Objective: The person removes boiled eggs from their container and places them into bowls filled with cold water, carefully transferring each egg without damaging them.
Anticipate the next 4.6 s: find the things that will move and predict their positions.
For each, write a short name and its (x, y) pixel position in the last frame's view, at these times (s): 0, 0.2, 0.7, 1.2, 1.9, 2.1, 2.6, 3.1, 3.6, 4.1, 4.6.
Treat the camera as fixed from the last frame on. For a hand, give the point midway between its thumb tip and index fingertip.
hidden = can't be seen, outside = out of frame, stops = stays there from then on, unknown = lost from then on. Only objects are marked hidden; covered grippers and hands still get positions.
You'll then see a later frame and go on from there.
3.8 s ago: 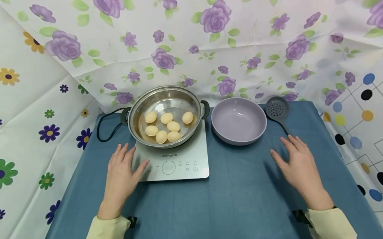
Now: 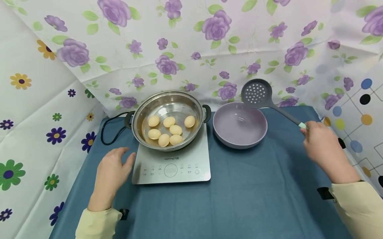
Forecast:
gray slotted spoon with mint handle: (276, 108) (273, 107) (269, 107) (262, 107) (258, 105) (255, 106) (242, 106) (229, 101) (212, 93) (202, 96) (196, 94)
left hand: (131, 151) (129, 146) (126, 129) (126, 117) (135, 132) stops
right hand: (298, 131) (298, 128) (295, 124) (291, 122) (286, 120) (282, 119) (270, 118) (259, 111) (242, 102) (232, 101) (226, 93)

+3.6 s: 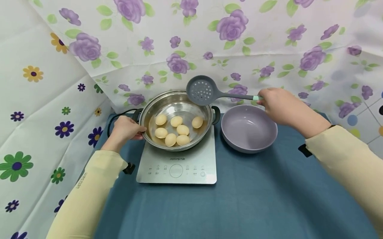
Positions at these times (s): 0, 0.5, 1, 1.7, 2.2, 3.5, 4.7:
gray slotted spoon with mint handle: (224, 95) (214, 97) (209, 95) (201, 98) (196, 105) (193, 117) (199, 115)
pale brown egg: (177, 121) (177, 121) (177, 121) (177, 121) (176, 123) (174, 130) (177, 124)
pale brown egg: (183, 130) (183, 130) (183, 130) (183, 130) (183, 130) (189, 133) (188, 124)
right hand: (254, 105) (244, 104) (239, 95) (224, 98) (216, 104) (217, 116) (223, 116)

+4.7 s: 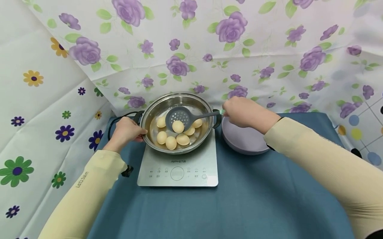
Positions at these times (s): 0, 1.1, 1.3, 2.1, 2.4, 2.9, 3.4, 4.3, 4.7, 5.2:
gray slotted spoon with mint handle: (199, 117) (226, 98) (232, 99) (267, 105) (271, 108) (270, 115) (262, 121) (264, 123) (265, 121) (266, 118)
pale brown egg: (178, 126) (204, 105) (210, 104) (244, 107) (250, 109) (245, 117) (238, 124) (242, 130) (243, 129) (241, 130)
right hand: (223, 117) (254, 101) (261, 102) (295, 109) (300, 114) (296, 121) (286, 127) (287, 128) (292, 123) (292, 117)

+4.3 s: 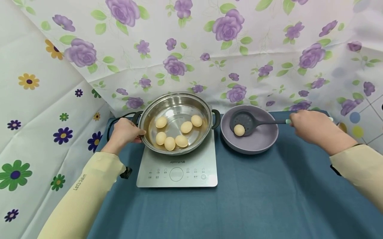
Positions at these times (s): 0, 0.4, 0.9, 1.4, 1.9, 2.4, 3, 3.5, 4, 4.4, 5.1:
gray slotted spoon with mint handle: (263, 122) (263, 120) (265, 117) (266, 117) (267, 113) (268, 109) (266, 93) (238, 84) (210, 93) (203, 101) (202, 105)
right hand: (287, 127) (291, 122) (291, 115) (292, 115) (296, 114) (298, 111) (304, 101) (274, 93) (240, 95) (228, 100) (224, 103)

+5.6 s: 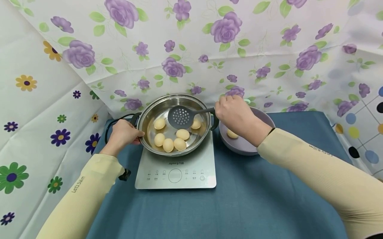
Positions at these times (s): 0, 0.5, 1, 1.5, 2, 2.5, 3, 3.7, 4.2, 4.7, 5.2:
gray slotted spoon with mint handle: (199, 112) (200, 119) (201, 124) (202, 129) (203, 128) (202, 127) (205, 123) (217, 113) (225, 110) (240, 108) (254, 107)
pale brown egg: (183, 134) (184, 140) (188, 144) (185, 145) (185, 144) (185, 140) (186, 136) (195, 124) (203, 120) (216, 116) (229, 114)
right hand: (221, 108) (222, 117) (225, 118) (228, 122) (228, 123) (228, 122) (232, 120) (245, 112) (254, 110) (269, 110) (283, 110)

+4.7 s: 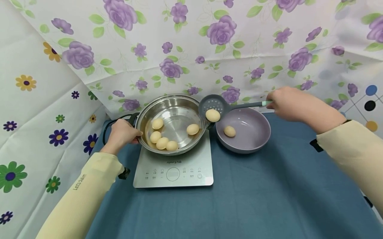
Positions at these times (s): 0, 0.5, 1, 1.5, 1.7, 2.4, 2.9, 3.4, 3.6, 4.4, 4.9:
gray slotted spoon with mint handle: (236, 107) (249, 106) (258, 111) (266, 115) (266, 116) (266, 119) (263, 119) (262, 120) (261, 119) (262, 116) (262, 116)
pale brown egg: (212, 116) (226, 114) (235, 116) (242, 121) (242, 123) (244, 127) (241, 127) (240, 129) (241, 129) (240, 133) (232, 139)
right hand: (263, 109) (276, 109) (285, 112) (293, 115) (292, 119) (293, 123) (289, 123) (286, 121) (287, 119) (288, 115) (287, 114)

